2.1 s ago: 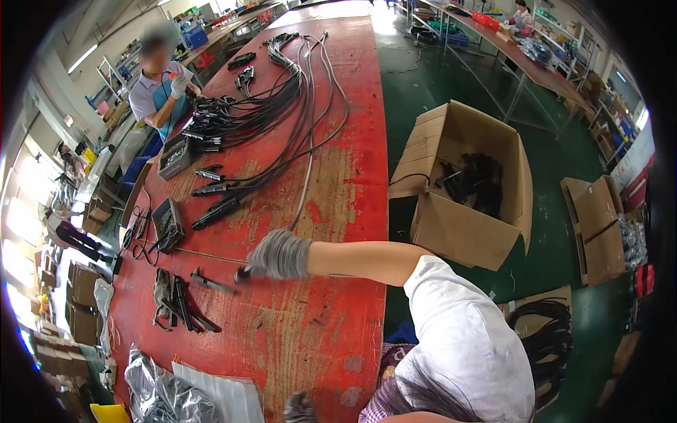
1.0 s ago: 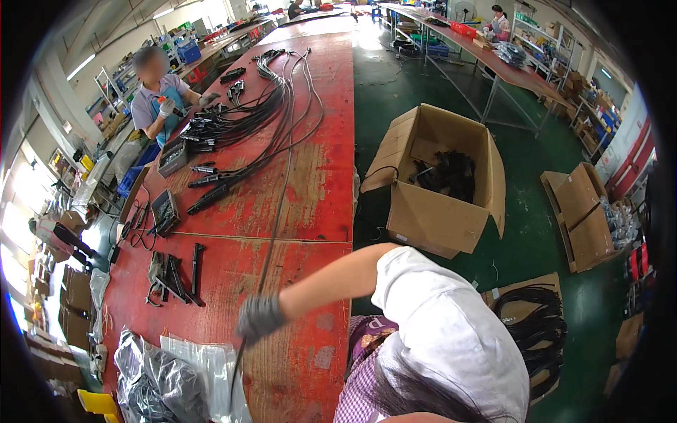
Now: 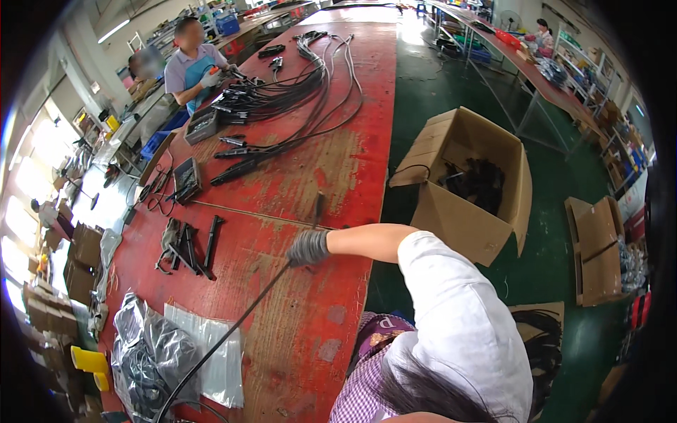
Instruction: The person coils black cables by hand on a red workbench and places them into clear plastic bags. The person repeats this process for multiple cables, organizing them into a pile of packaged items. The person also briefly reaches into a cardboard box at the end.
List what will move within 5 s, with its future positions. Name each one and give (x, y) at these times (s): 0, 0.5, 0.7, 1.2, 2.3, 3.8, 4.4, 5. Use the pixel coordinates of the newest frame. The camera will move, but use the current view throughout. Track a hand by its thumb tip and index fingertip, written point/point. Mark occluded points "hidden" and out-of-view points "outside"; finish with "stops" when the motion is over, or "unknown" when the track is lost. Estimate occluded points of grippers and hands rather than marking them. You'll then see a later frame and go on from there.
black cable with electrode holder: (233, 328) (264, 416) outside outside (300, 405) (304, 398) (297, 395) (293, 398)
left hand: (230, 379)/(236, 384) (200, 405)/(221, 414) (208, 404)/(228, 415) (215, 404)/(230, 406) (278, 401)/(249, 415) (290, 395)/(260, 402) (296, 386)/(265, 392) (295, 399)/(268, 406)
right hand: (292, 267)/(297, 261) (214, 392)/(209, 382) (233, 375)/(242, 363) (233, 384)/(243, 374) (302, 356)/(281, 344) (293, 360)/(275, 352) (294, 361)/(275, 355) (231, 291)/(225, 281)

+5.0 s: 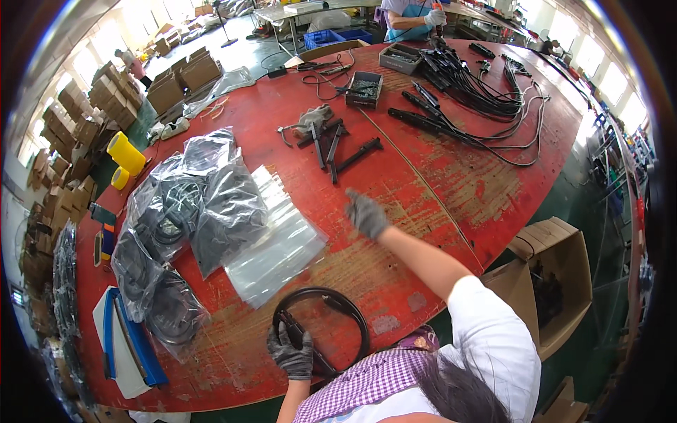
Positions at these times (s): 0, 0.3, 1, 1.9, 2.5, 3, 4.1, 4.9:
black brush hammer: (358, 155) (362, 154) (322, 326) (334, 338) stops
clear plastic bag: (275, 249) (275, 249) (275, 249) (270, 246) (272, 247) (270, 250) (284, 250) (327, 282)
left hand: (308, 337)/(281, 325) (307, 339)/(279, 326) (309, 333)/(284, 319) (294, 310)/(273, 308) (290, 296)/(286, 292) (294, 281)/(299, 282) (256, 296)/(256, 279) (302, 340)/(299, 340)
right hand: (346, 208)/(347, 195) (343, 162)/(349, 161) (338, 349)/(332, 338) (271, 255)/(273, 250) (277, 265)/(277, 255) (265, 245)/(268, 241) (326, 242)/(321, 231) (377, 325)/(368, 314)

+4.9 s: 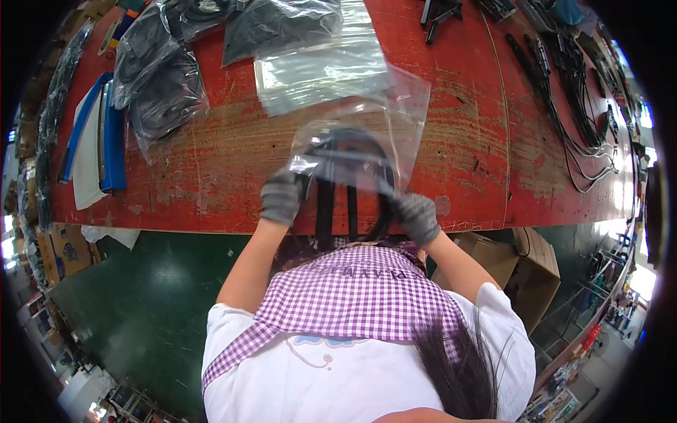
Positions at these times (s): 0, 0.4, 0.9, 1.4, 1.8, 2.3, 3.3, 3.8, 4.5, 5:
black cable with electrode holder: (328, 196) (308, 204) (290, 223) outside outside hidden hidden hidden hidden hidden
black cable with electrode holder: (529, 69) (529, 69) (529, 69) (529, 69) (529, 69) (529, 70) (522, 89) (481, 138) (349, 210) (232, 107)
black brush hammer: (352, 206) (321, 204) hidden hidden hidden hidden hidden hidden hidden hidden
clear plastic bag: (358, 132) (320, 190) (319, 186) outside outside stops
left hand: (301, 178)/(297, 177) (296, 277)/(292, 272) (149, 305)/(133, 298) outside (265, 115)/(268, 113) (317, 191)/(318, 178) (323, 162)/(330, 153) (419, 120)/(433, 147) (246, 120)/(253, 143) (72, 174)/(89, 197)
right hand: (389, 206)/(387, 189) (384, 246)/(369, 237) (475, 207)/(461, 162) outside (460, 67)/(457, 68) (532, 91)/(537, 88) (497, 70)/(496, 71) (391, 177)/(395, 167) (381, 211)/(381, 200) (488, 129)/(493, 132)

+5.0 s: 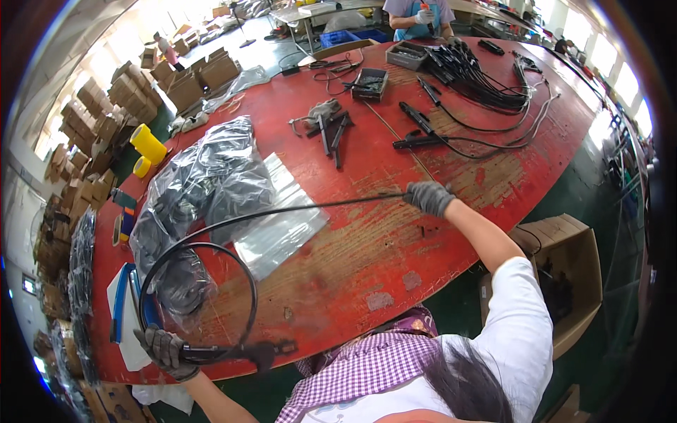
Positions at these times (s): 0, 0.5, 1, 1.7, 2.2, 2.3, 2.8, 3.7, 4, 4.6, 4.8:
black cable with electrode holder: (217, 286) (290, 317) (299, 294) (300, 312) (304, 308) (305, 311) (304, 310) (309, 312) stops
black brush hammer: (340, 132) (340, 132) (340, 132) (340, 132) (340, 132) (340, 132) (344, 130) (316, 307) stops
clear plastic bag: (280, 222) (280, 222) (280, 222) (280, 222) (280, 222) (280, 222) (280, 222) (279, 227) (283, 233) stops
left hand: (133, 332)/(149, 345) (236, 272)/(251, 292) (350, 324)/(337, 318) (288, 312)/(256, 309) (308, 315)/(279, 298) (308, 317)/(279, 300) (308, 317)/(279, 299) (314, 318)/(287, 296) (313, 319)/(286, 297) (267, 254)/(264, 247) (263, 254)/(258, 250)
right hand: (404, 199)/(412, 196) (277, 261)/(295, 236) (326, 250)/(324, 260) (342, 284)/(332, 265) (340, 286)/(334, 266) (338, 263)/(336, 245) (333, 144)/(340, 134) (294, 237)/(297, 235) (277, 238)/(278, 232) (275, 245)/(276, 238) (272, 238)/(277, 234)

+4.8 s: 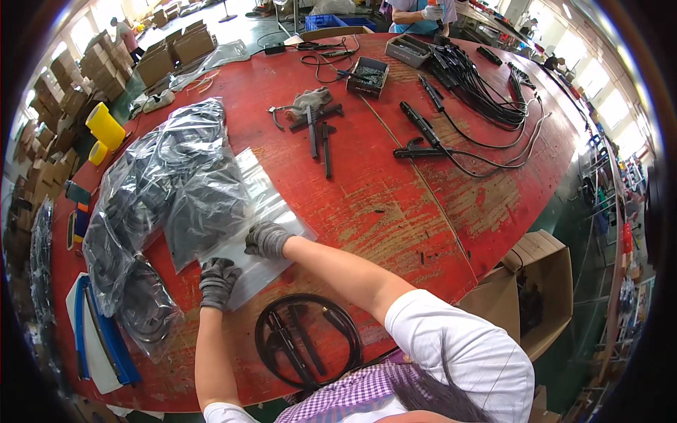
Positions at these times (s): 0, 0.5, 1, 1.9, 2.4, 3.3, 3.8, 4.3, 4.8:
black cable with electrode holder: (423, 127) (423, 127) (423, 127) (423, 127) (423, 127) (423, 127) (424, 136) (393, 190) (273, 284)
clear plastic bag: (257, 243) (260, 231) (256, 226) (273, 239) (298, 327) (154, 168) stops
left hand: (236, 271)/(231, 265) (232, 252)/(221, 244) (212, 249)/(211, 243) (241, 306)/(237, 288) (293, 400)/(289, 393) (144, 296)/(138, 289) (225, 343)/(224, 336) (282, 249)/(281, 237) (217, 329)/(239, 342)
right hand: (248, 252)/(253, 246) (252, 241)/(255, 231) (257, 223)/(258, 216) (327, 278)/(305, 263) (371, 361)/(349, 358) (290, 213)/(284, 204) (442, 152)/(448, 149) (381, 194)/(380, 190) (377, 247)/(388, 234)

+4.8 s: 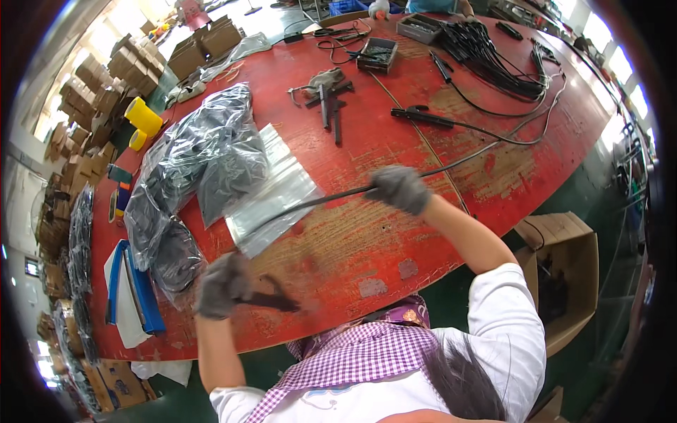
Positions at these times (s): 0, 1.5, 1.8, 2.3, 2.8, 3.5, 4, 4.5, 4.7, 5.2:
black cable with electrode holder: (270, 222) (281, 297) (302, 270) (308, 279) (303, 283) (305, 290) (305, 293) (302, 289) (303, 296) (295, 299)
black brush hammer: (337, 123) (337, 123) (337, 123) (337, 123) (337, 123) (337, 123) (336, 117) (319, 275) (308, 291) (307, 292)
left hand: (220, 255)/(237, 269) (234, 250)/(247, 265) (337, 298)/(329, 290) (296, 283)/(277, 268) (272, 301)/(257, 292) (284, 298)/(277, 278) (282, 297)/(274, 280) (277, 291)/(273, 274) (281, 297)/(276, 281) (258, 310)/(253, 297)
right hand: (368, 199)/(381, 188) (279, 245)/(293, 235) (329, 209)/(304, 228) (346, 270)/(343, 245) (344, 268)/(337, 245) (342, 271)/(335, 251) (333, 132)/(344, 120) (339, 309)/(326, 280) (317, 299)/(311, 277) (273, 210)/(274, 203)

